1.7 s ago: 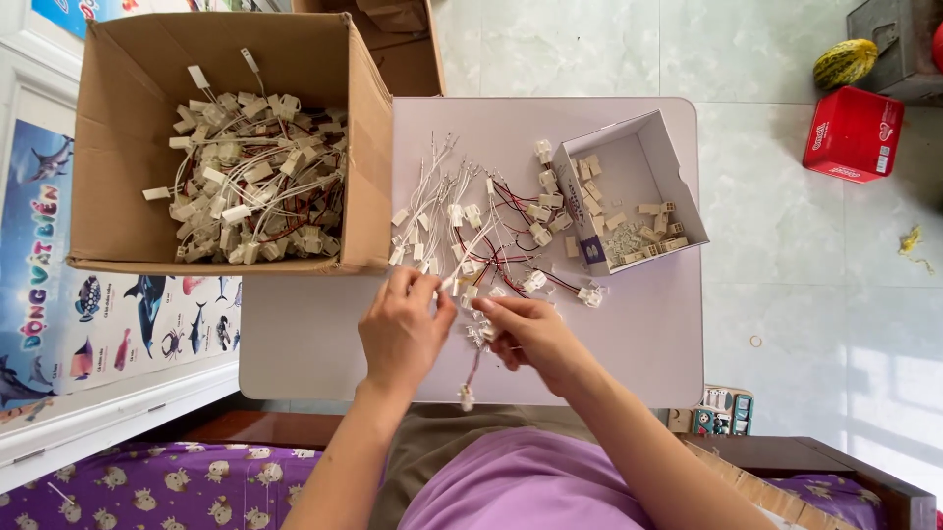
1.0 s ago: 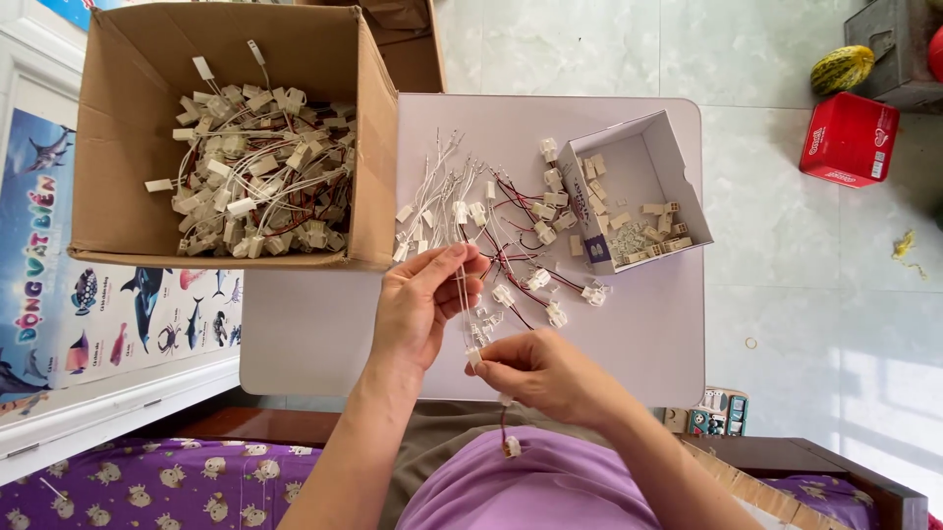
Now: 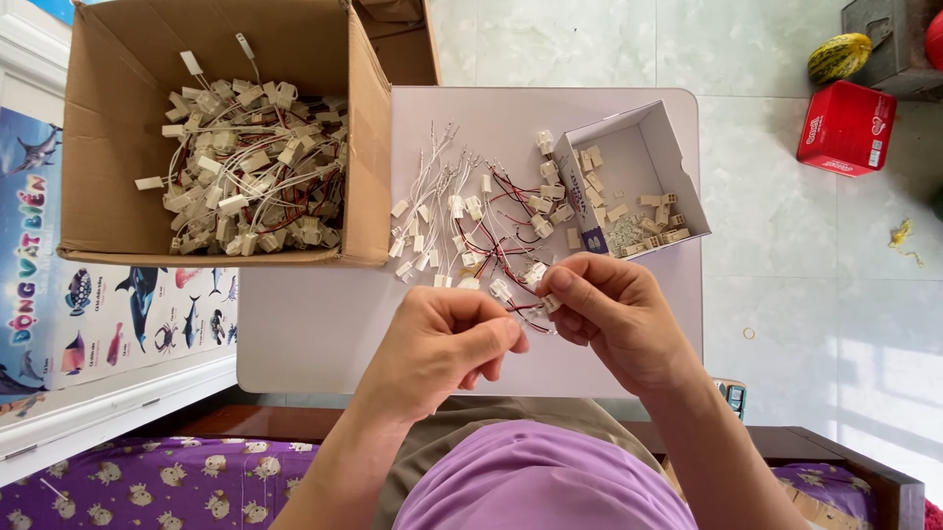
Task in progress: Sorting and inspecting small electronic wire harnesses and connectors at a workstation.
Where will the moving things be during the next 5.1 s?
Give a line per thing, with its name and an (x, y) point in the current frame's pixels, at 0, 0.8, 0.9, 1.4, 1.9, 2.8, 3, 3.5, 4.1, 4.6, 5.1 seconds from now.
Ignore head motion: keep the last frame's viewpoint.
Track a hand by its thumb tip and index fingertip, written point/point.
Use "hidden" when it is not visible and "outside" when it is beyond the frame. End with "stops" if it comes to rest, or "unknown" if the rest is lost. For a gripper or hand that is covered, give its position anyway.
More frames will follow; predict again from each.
red-black wire harness with white connectors: (530, 318) (527, 316) (527, 315) (557, 337) (546, 353) (523, 334) (525, 335) (529, 336) (514, 320) (474, 274) hidden
white wire lead with white plug: (519, 308) (526, 347) (527, 351) (530, 369) (521, 385) (483, 392) (473, 394) (507, 386) hidden hidden hidden
left hand: (510, 325)/(518, 344) (519, 317)/(513, 344) (523, 313)/(513, 340) (494, 346)/(493, 337) (482, 345)/(486, 337) (515, 327)/(517, 311) (516, 332)/(511, 317) (522, 335)/(523, 311) (523, 328)/(519, 301) (466, 290)/(464, 286) (484, 246)/(481, 241)
right hand: (565, 276)/(547, 289) (538, 296)/(523, 302) (534, 296)/(520, 299) (570, 302)/(561, 323) (551, 317)/(547, 341) (531, 315)/(520, 322) (537, 310)/(529, 321) (539, 311)/(529, 314) (556, 296)/(557, 303) (536, 276)/(534, 278) (574, 253)/(581, 239)

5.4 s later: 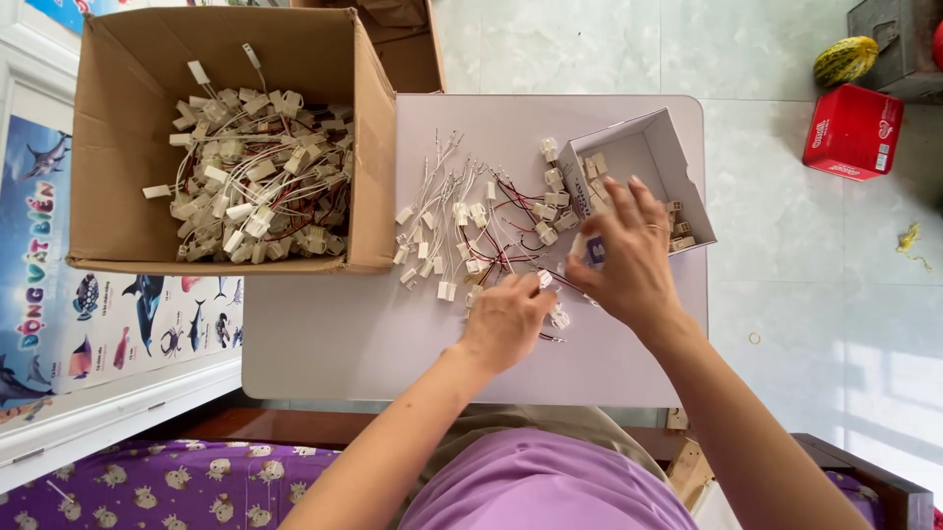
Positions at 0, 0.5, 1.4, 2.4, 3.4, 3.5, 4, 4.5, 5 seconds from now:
red-black wire harness with white connectors: (542, 280) (545, 293) (530, 341) (534, 362) (511, 360) (511, 358) (529, 337) (490, 371) (528, 389)
beige connector housing: hidden hidden hidden hidden (578, 319) (579, 321) (563, 335) (552, 334) (547, 363)
left hand: (538, 312)/(546, 302) (531, 298)/(537, 283) (550, 304)/(556, 305) (544, 314)/(558, 328) (530, 336)/(533, 354) (529, 334)/(532, 353) (527, 339)/(528, 356) (526, 336)/(528, 352) (471, 313)/(460, 311)
right hand: (574, 260)/(588, 236) (573, 306)/(566, 317) (587, 287)/(563, 302) (577, 300)/(562, 303) (578, 334)/(564, 308) (576, 336)/(562, 312) (568, 350)/(548, 327) (553, 347)/(533, 326) (546, 355)/(532, 361)

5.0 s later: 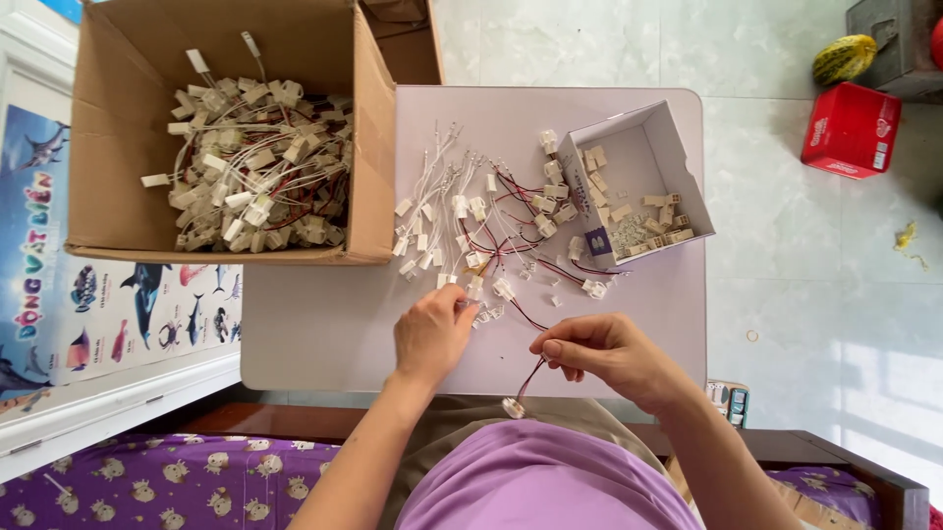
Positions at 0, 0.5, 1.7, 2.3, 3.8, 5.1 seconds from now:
red-black wire harness with white connectors: (529, 380) (499, 334) (522, 325) (512, 320) (487, 379) (525, 391)
beige connector housing: (548, 355) (502, 332) (528, 320) (531, 311) (492, 339) (534, 353)
white wire lead with white plug: (448, 264) (448, 264) (448, 264) (448, 264) (446, 283) (466, 332)
left hand: (472, 306)/(461, 304) (484, 315)/(483, 302) (516, 330)/(516, 311) (522, 328)/(519, 304) (454, 293)/(441, 290) (474, 269)/(484, 270)
right hand: (547, 346)/(533, 352) (505, 311)/(496, 333) (539, 303)/(527, 314) (553, 300)/(550, 306) (487, 304)/(472, 316) (520, 326)/(499, 319)

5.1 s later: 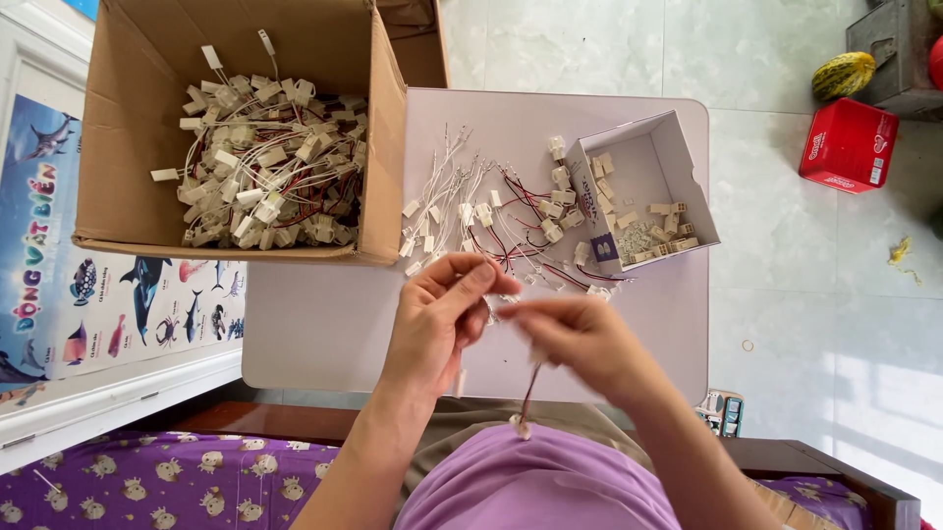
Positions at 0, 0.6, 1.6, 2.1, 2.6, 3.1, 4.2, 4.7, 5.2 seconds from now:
red-black wire harness with white connectors: (529, 392) (572, 366) (544, 329) (531, 337) (539, 320) (529, 346) (505, 345) (529, 314) (300, 150)
beige connector housing: (538, 353) (568, 323) (560, 309) (550, 313) (543, 308) (552, 321) (530, 324) (535, 311) (323, 139)
white wire lead with white plug: (471, 331) (529, 306) (535, 329) (512, 336) (492, 343) (474, 348) hidden hidden hidden
left hand: (481, 269)/(491, 270) (515, 309)/(517, 317) (530, 334)/(532, 350) (526, 324)/(527, 343) (531, 316)/(532, 329) (458, 283)/(458, 287) (508, 313)/(512, 293) (524, 323)/(524, 301) (310, 148)/(294, 132)
right hand: (524, 327)/(504, 320) (546, 284)/(529, 288) (564, 267)/(545, 290) (545, 276)/(533, 288) (546, 283)/(533, 288) (553, 290)/(542, 308) (530, 303)/(519, 316) (548, 287)/(550, 300) (635, 176)/(630, 168)

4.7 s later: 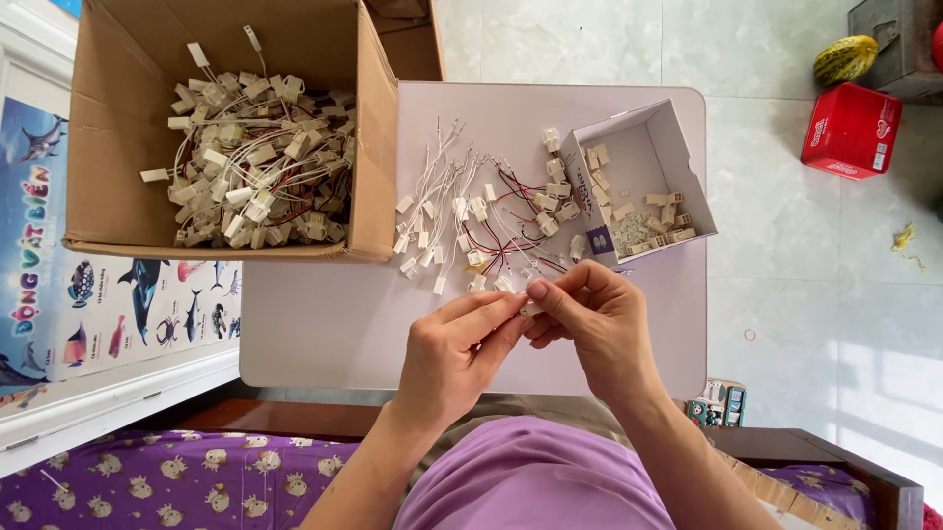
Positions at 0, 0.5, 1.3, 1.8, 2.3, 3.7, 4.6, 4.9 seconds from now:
red-black wire harness with white connectors: (525, 311) (289, 148) hidden hidden hidden hidden hidden hidden
beige connector housing: (530, 308) (311, 136) hidden hidden hidden hidden hidden hidden
red-black wire harness with white connectors: (519, 303) (519, 303) (519, 303) (519, 303) (513, 300) (537, 299) (528, 306) (538, 310)
beige connector housing: hidden hidden hidden hidden hidden (569, 313) (571, 288) (571, 303)
handful of beige connector housings: (597, 168) (597, 168) (589, 134) (649, 156) (581, 297) hidden hidden hidden
left hand: (519, 320)/(519, 298) (299, 146)/(282, 129) (385, 152)/(375, 136) (501, 270)/(508, 260) (503, 306)/(496, 298) (534, 303)/(538, 311) (524, 308)/(518, 321) (529, 319)/(520, 332)
right hand: (543, 283)/(545, 296) (630, 169)/(626, 161) (589, 174)/(577, 138) (630, 197)/(622, 169) (589, 326)/(574, 272) (569, 278)/(554, 287) (584, 296)/(557, 272) (595, 290)/(561, 288)

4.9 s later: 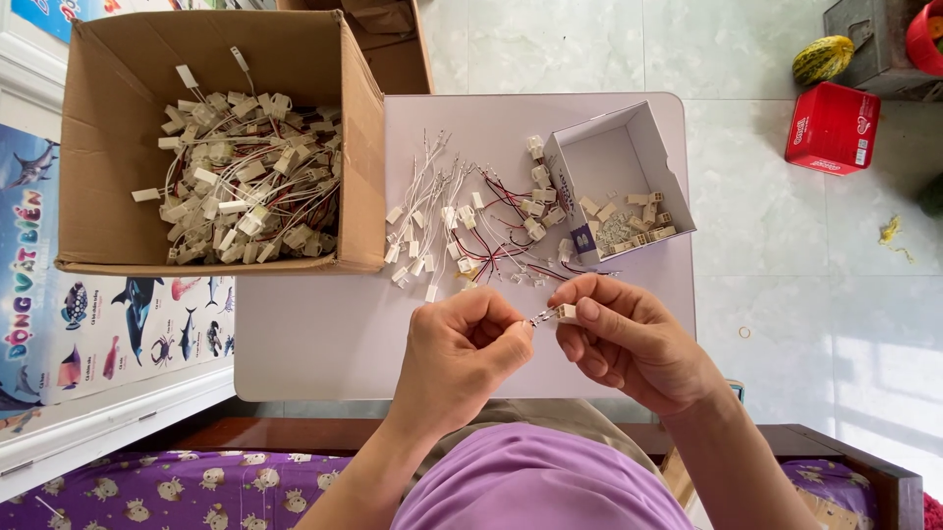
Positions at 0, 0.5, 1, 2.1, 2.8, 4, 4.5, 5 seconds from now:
red-black wire harness with white connectors: (535, 319) (537, 330) (530, 329) (530, 362) (513, 362) (526, 325) (507, 365) (470, 376)
beige connector housing: (566, 314) (569, 313) (546, 326) (555, 340) (541, 331) (540, 318) (527, 339) (486, 351)
white wire lead with white plug: (438, 275) (438, 275) (438, 275) (438, 275) (438, 275) (438, 275) (436, 289) (461, 289)
left hand: (524, 332)/(516, 344) (528, 339)/(520, 352) (522, 336)/(518, 350) (503, 319)/(496, 310) (525, 326)/(522, 306) (528, 335)/(531, 310) (435, 297)/(425, 289) (456, 304)/(473, 310)
right hand: (589, 300)/(555, 298) (598, 289)/(555, 302) (562, 309)/(535, 316) (559, 320)/(548, 338) (543, 311)/(537, 328) (552, 297)/(555, 311) (521, 309)/(521, 331) (471, 321)/(461, 337)

